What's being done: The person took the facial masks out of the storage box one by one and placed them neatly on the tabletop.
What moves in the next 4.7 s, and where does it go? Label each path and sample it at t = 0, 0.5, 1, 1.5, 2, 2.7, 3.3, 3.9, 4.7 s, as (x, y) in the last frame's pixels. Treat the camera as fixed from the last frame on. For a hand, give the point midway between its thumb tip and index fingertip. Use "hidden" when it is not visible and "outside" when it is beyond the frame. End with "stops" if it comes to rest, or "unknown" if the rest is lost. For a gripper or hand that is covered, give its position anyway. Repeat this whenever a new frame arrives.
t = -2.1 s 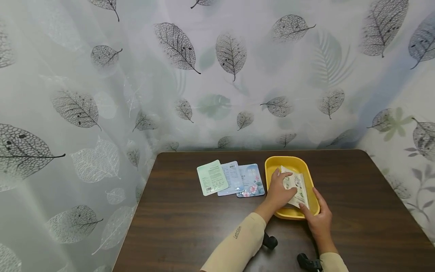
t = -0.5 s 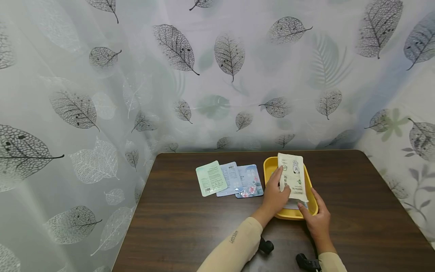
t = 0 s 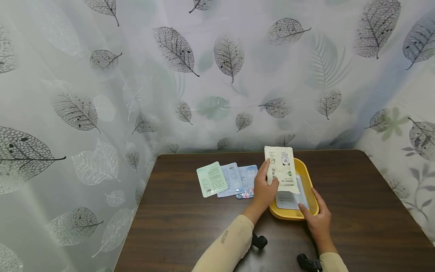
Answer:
cream facial mask packet with cartoon print: (281, 169) (270, 164) (257, 168) (253, 177) (246, 179) (244, 188) (245, 189) (244, 192) (243, 194)
left hand: (275, 167) (262, 164) (250, 168) (247, 177) (239, 179) (238, 186) (239, 189) (238, 193) (237, 196)

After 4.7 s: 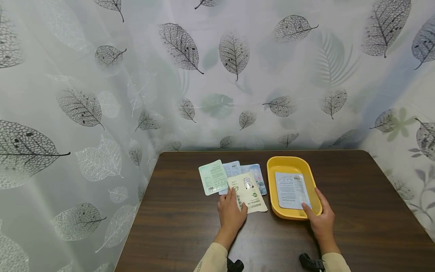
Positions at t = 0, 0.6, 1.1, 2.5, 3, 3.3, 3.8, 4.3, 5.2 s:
left hand: (240, 195) (241, 195) (240, 192) (281, 161) (293, 169) (296, 176) (296, 181) (298, 182) (301, 184)

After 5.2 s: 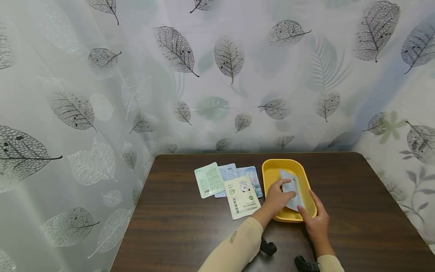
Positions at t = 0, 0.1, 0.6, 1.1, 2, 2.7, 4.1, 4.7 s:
pale blue facial mask packet: (291, 190) (291, 190) (291, 186) (283, 177) (259, 167) (241, 175) (225, 197) (224, 198)
left hand: (296, 186) (295, 186) (293, 183) (282, 173) (255, 164) (235, 172) (220, 196) (220, 199)

